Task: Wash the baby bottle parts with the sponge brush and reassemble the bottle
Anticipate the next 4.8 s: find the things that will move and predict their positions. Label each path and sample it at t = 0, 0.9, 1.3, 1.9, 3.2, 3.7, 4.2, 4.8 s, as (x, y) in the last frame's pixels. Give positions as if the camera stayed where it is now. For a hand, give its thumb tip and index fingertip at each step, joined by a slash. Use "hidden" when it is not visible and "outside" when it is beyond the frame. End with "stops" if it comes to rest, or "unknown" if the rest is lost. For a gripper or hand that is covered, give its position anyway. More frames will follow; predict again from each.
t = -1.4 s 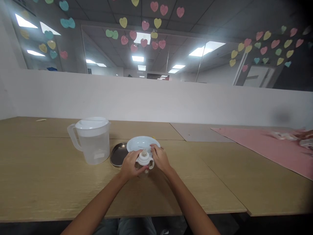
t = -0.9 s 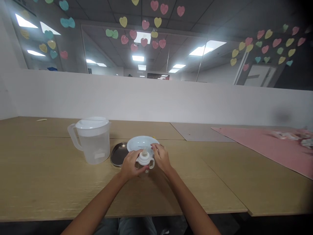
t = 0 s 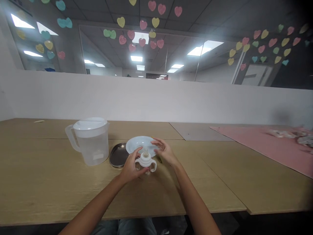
white bottle collar ring: (145, 157) (151, 148) (164, 139) (159, 141) (151, 148) (155, 145) stops
clear silicone nipple: (146, 153) (153, 146) (171, 138) (166, 139) (153, 145) (157, 142) (155, 145) (153, 146)
left hand: (148, 168)/(142, 147) (149, 168)/(143, 148) (150, 168)/(143, 148) (150, 168)/(144, 148) (150, 168)/(145, 148) (150, 168)/(145, 149) (150, 168)/(145, 149) (145, 150)/(144, 142)
right hand: (153, 150)/(153, 139) (151, 153)/(150, 142) (166, 143)/(165, 134) (160, 142)/(162, 136) (149, 149)/(149, 146) (152, 145)/(153, 142) (151, 149)/(153, 144) (153, 148)/(152, 138)

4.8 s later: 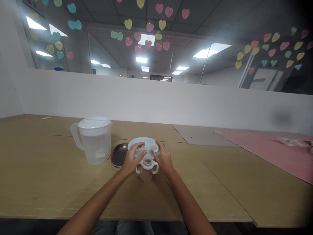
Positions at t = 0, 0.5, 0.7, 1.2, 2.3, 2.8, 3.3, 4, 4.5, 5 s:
white bottle collar ring: (156, 148) (156, 149) (156, 149) (157, 150) (155, 154) (148, 154) stops
translucent lidded pitcher: (96, 140) (96, 140) (96, 140) (96, 140) (96, 140) (96, 140) (97, 139) (112, 142) (112, 143) (115, 146)
clear silicone nipple: (155, 148) (151, 147) (151, 147) (151, 147) (137, 148) hidden hidden hidden hidden hidden
left hand: (146, 152)/(146, 144) (154, 147)/(156, 144) (153, 147)/(155, 145) (153, 145)/(155, 145) (140, 147)/(137, 147) (102, 143)/(96, 138) (83, 143)/(87, 144) (93, 136)/(97, 138) (94, 138)/(95, 139) unknown
right hand: (155, 150)/(154, 140) (153, 150)/(154, 140) (152, 150)/(153, 141) (152, 150)/(153, 141) (152, 151)/(156, 151) (152, 151)/(156, 152) (154, 151)/(156, 149) (154, 151)/(154, 150) stops

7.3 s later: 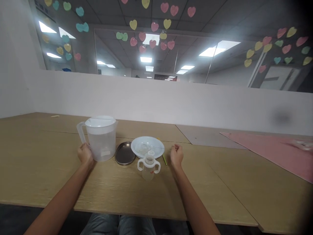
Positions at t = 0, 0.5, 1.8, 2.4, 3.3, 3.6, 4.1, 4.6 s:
yellow sponge brush: (164, 157) (163, 150) (173, 134) (155, 140) stops
clear silicone nipple: hidden hidden hidden (144, 141) (144, 138) (146, 141) (139, 136) (144, 139)
left hand: (87, 141)/(86, 144) (128, 146)/(130, 145) (145, 143)/(147, 142) (142, 141)/(144, 139) (142, 140)/(145, 142) (145, 142)/(145, 143) (138, 138)/(141, 140) (142, 141)/(143, 142)
right hand: (173, 146)/(173, 144) (163, 154)/(164, 156) (174, 145)/(172, 143) (162, 149)/(160, 147) stops

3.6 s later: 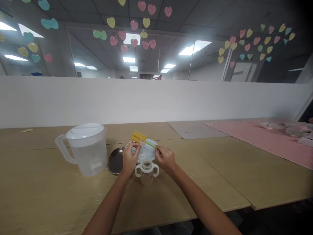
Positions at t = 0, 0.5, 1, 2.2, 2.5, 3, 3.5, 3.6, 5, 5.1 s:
yellow sponge brush: (148, 142) (148, 143) (148, 143) (146, 146) (146, 146) (147, 144) (149, 142) (149, 141) (146, 151) (148, 148)
clear silicone nipple: (141, 144) (133, 140) (139, 142) (117, 145) (120, 151) hidden hidden hidden hidden hidden
left hand: (139, 145)/(139, 146) (132, 143)/(135, 144) (136, 145)/(137, 145) (118, 145)/(117, 147) (121, 150)/(119, 150) (121, 151)/(122, 150) (138, 148)/(139, 145) (142, 151)/(139, 145) (132, 151)/(134, 143) (135, 152)/(135, 143)

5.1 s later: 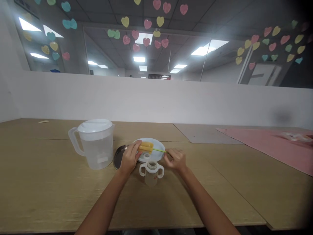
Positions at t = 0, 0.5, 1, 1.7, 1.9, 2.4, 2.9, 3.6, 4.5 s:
clear dome bottle cap: (140, 147) (139, 149) (123, 142) (126, 150) (125, 150) (123, 149) stops
left hand: (141, 151)/(141, 142) (138, 151)/(138, 142) (126, 143)/(117, 138) (124, 152)/(126, 145) (125, 151)/(127, 150) (139, 150)/(139, 151) (143, 152)/(141, 155) (136, 146)/(137, 146) (132, 147)/(135, 144)

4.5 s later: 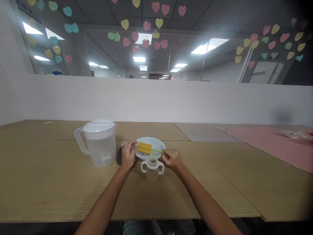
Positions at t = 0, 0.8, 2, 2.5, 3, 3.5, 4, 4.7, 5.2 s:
white bottle collar ring: (148, 153) (148, 153) (133, 147) (138, 150) (142, 150) (133, 149) (126, 148) (125, 152) (127, 154)
yellow sponge brush: (153, 150) (156, 142) (152, 150) (152, 152) (153, 151) (152, 150) (155, 144) stops
left hand: (133, 144)/(137, 142) (137, 146)/(140, 143) (135, 150)/(132, 141) (137, 154)/(139, 145) (142, 154)/(139, 144) (137, 151)/(135, 143) (129, 150)/(125, 143) (126, 153)/(125, 146) (126, 154)/(126, 148)

